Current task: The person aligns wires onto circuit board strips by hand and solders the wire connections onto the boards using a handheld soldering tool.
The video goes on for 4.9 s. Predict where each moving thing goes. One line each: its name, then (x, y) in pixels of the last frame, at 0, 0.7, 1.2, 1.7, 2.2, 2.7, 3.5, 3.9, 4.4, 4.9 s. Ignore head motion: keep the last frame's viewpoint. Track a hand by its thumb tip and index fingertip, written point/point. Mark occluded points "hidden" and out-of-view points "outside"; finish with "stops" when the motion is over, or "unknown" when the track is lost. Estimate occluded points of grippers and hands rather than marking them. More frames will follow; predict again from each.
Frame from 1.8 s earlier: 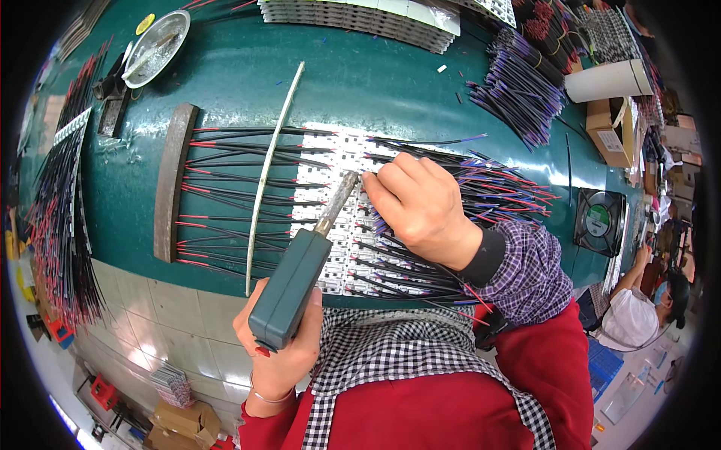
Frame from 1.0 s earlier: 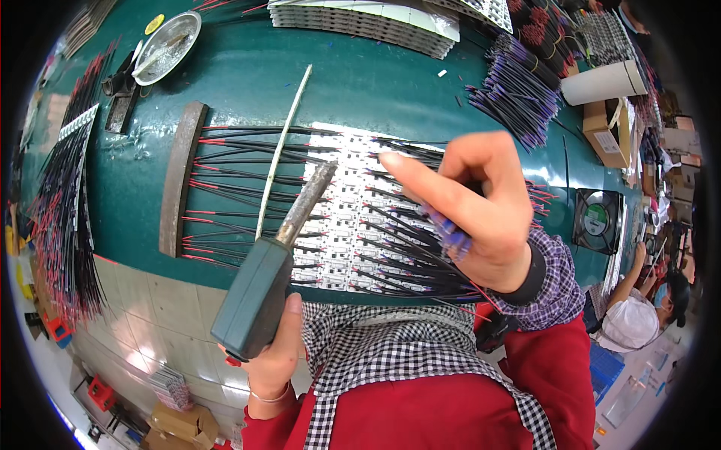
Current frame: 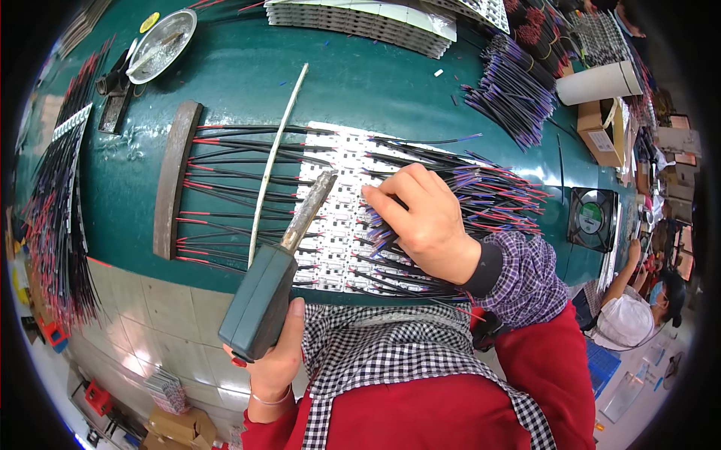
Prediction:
dark green soldering gun: (272, 277) (291, 274) (299, 277) (303, 276) (289, 290) (305, 280) (284, 294) (278, 292) (295, 288) (301, 287)
bunch of purple-tipped black wires: (419, 210) (413, 208) (410, 206) (410, 206) (409, 206) (409, 209) (413, 211) (416, 219) (409, 219) (407, 220)
left hand: (288, 304)/(267, 278) (309, 298)/(296, 288) (307, 301)/(298, 292) (311, 300)/(302, 293) (304, 311)/(292, 297) (311, 307)/(305, 298) (300, 319)/(285, 301) (294, 318)/(275, 296) (309, 309)/(297, 298) (310, 312)/(301, 302)
right hand: (386, 216)/(373, 191) (382, 210)/(375, 189) (381, 209)/(377, 191) (382, 207)/(375, 187) (380, 209)/(377, 191) (379, 212)/(374, 192) (384, 214)/(374, 191) (387, 218)/(370, 185) (381, 226)/(375, 206) (379, 222)/(368, 199)

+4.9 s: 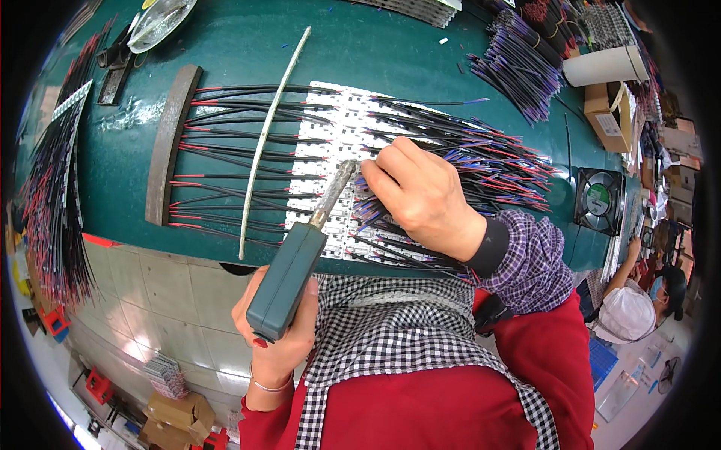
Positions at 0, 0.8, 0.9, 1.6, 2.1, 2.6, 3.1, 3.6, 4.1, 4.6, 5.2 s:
dark green soldering gun: (299, 258) (294, 263) (300, 263) (276, 285) (272, 277) (299, 274) (281, 282) (299, 278) (293, 278) (266, 284) (287, 286)
bunch of purple-tipped black wires: (411, 186) (412, 185) (411, 186) (410, 189) (419, 194) (414, 195) (412, 194) (412, 196) (411, 197) (492, 228) (414, 210)
left hand: (307, 284)/(298, 273) (305, 290)/(294, 278) (309, 292)/(298, 280) (298, 306)/(285, 295) (291, 303)/(274, 278) (308, 298)/(300, 288) (299, 305)/(289, 295) (306, 304)/(299, 293) (302, 308)/(294, 298) (282, 306)/(267, 284) (302, 307)/(291, 296)
right hand: (382, 189)/(370, 163) (382, 191)/(376, 169) (382, 192)/(376, 170) (381, 198)/(376, 177) (383, 203)/(373, 176) (382, 205)/(373, 180) (382, 206)/(375, 181) (380, 209)/(373, 187) (377, 211)/(372, 190) (473, 203)/(433, 156) (385, 207)/(371, 184)

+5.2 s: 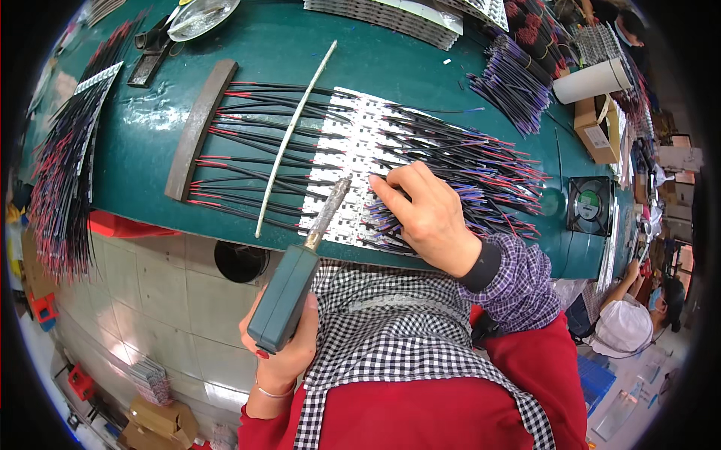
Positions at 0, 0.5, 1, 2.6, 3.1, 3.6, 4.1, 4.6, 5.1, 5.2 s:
dark green soldering gun: (294, 276) (306, 273) (310, 273) (285, 293) (267, 291) (288, 287) (307, 283) (301, 296) (302, 294) (306, 290)
left hand: (307, 299)/(298, 285) (312, 300)/(306, 286) (315, 299)/(309, 290) (309, 311)/(296, 302) (294, 312)/(275, 289) (307, 313)/(291, 290) (318, 309)/(307, 298) (312, 313)/(304, 306) stops
right hand: (392, 205)/(381, 182) (387, 214)/(379, 192) (386, 215)/(381, 194) (382, 219)/(378, 201) (391, 215)/(374, 176) (386, 221)/(376, 199) (382, 223)/(378, 207) unknown

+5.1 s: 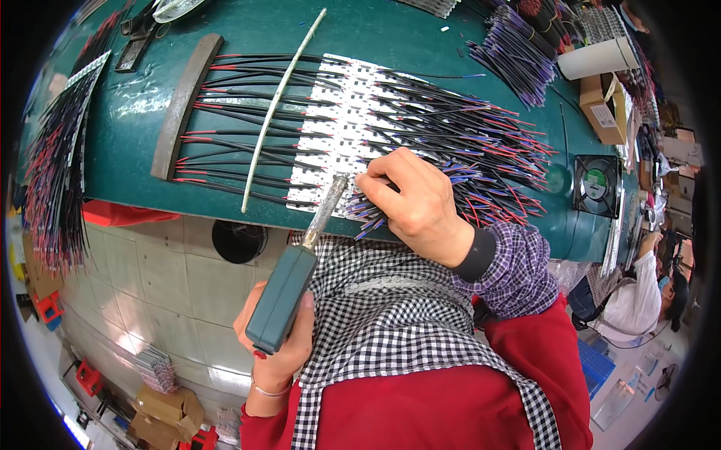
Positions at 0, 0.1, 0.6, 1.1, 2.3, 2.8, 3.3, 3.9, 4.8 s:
dark green soldering gun: (292, 277) (296, 273) (295, 275) (260, 289) (296, 278) (283, 285) (298, 281) (295, 279) (283, 283)
bunch of purple-tipped black wires: (408, 192) (407, 193) (404, 193) (426, 214) (407, 201) stops
left hand: (304, 297)/(295, 288) (306, 297)/(298, 290) (303, 300)/(297, 293) (282, 302)/(268, 281) (307, 298)/(298, 290) (302, 302)/(292, 292) (307, 302)/(298, 292) (301, 300)/(295, 293) (293, 303)/(282, 291)
right hand: (376, 199)/(371, 183) (375, 199)/(369, 183) (373, 201)/(369, 181) (399, 221)/(371, 185) (381, 206)/(362, 183) (377, 204)/(372, 190) (385, 205)/(363, 184) (375, 208)/(369, 192) (377, 202)/(368, 188)

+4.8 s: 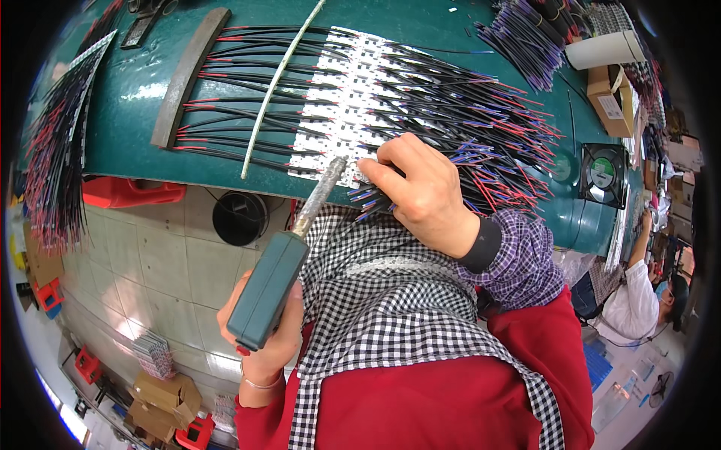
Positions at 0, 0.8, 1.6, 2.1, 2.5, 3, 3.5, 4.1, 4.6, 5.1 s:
dark green soldering gun: (279, 265) (289, 256) (199, 284) (120, 297) (255, 272) (285, 267) (285, 269) (280, 276) (285, 275) (178, 276)
bunch of purple-tipped black wires: (412, 178) (409, 175) (408, 177) (412, 185) (401, 188) stops
left hand: (289, 288)/(278, 274) (291, 283)/(287, 278) (218, 295)/(183, 278) (161, 309)/(126, 281) (279, 299)/(261, 271) (297, 292)/(290, 282) (294, 293)/(287, 284) (290, 297)/(283, 288) (287, 300)/(284, 294) (217, 294)/(187, 263)
right hand: (382, 183)/(373, 167) (380, 183)/(371, 165) (379, 183)/(369, 165) (395, 186)/(363, 149) (376, 196)/(364, 175) (376, 198)/(367, 180) (372, 197)/(369, 184) (374, 201)/(366, 182) (370, 203)/(363, 185) (368, 206)/(362, 186)

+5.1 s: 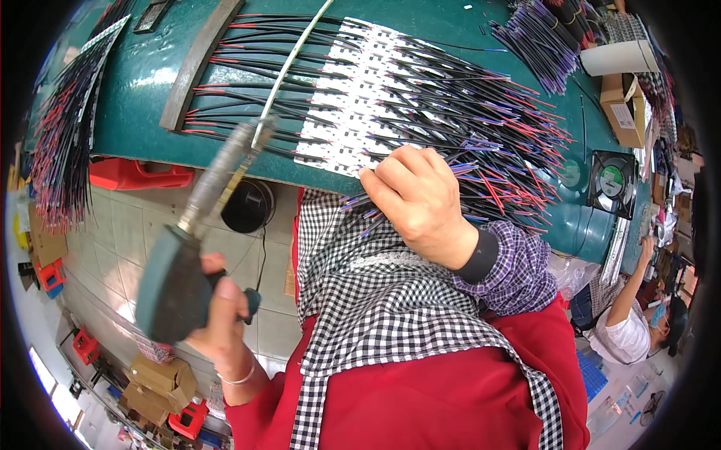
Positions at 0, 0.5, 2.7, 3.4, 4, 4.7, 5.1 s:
dark green soldering gun: (180, 261) (134, 106) (138, 86) stops
thin white rod: (282, 73) (282, 73) (266, 213) (276, 183) (280, 158) (310, 79) (308, 63)
bunch of purple-tipped black wires: (410, 181) (606, 97) (524, 54) stops
left hand: (219, 282)/(190, 249) (134, 119)/(150, 117) (251, 289)/(249, 260) (262, 259)/(258, 229) (251, 243)/(253, 214) (276, 150)/(281, 122) (271, 130)/(275, 109)
right hand: (378, 198)/(373, 179) (585, 87)/(581, 51) (376, 110)/(358, 71) (375, 109)/(359, 71) (374, 112)/(358, 73) (368, 120)/(351, 80) (367, 124)/(351, 80)

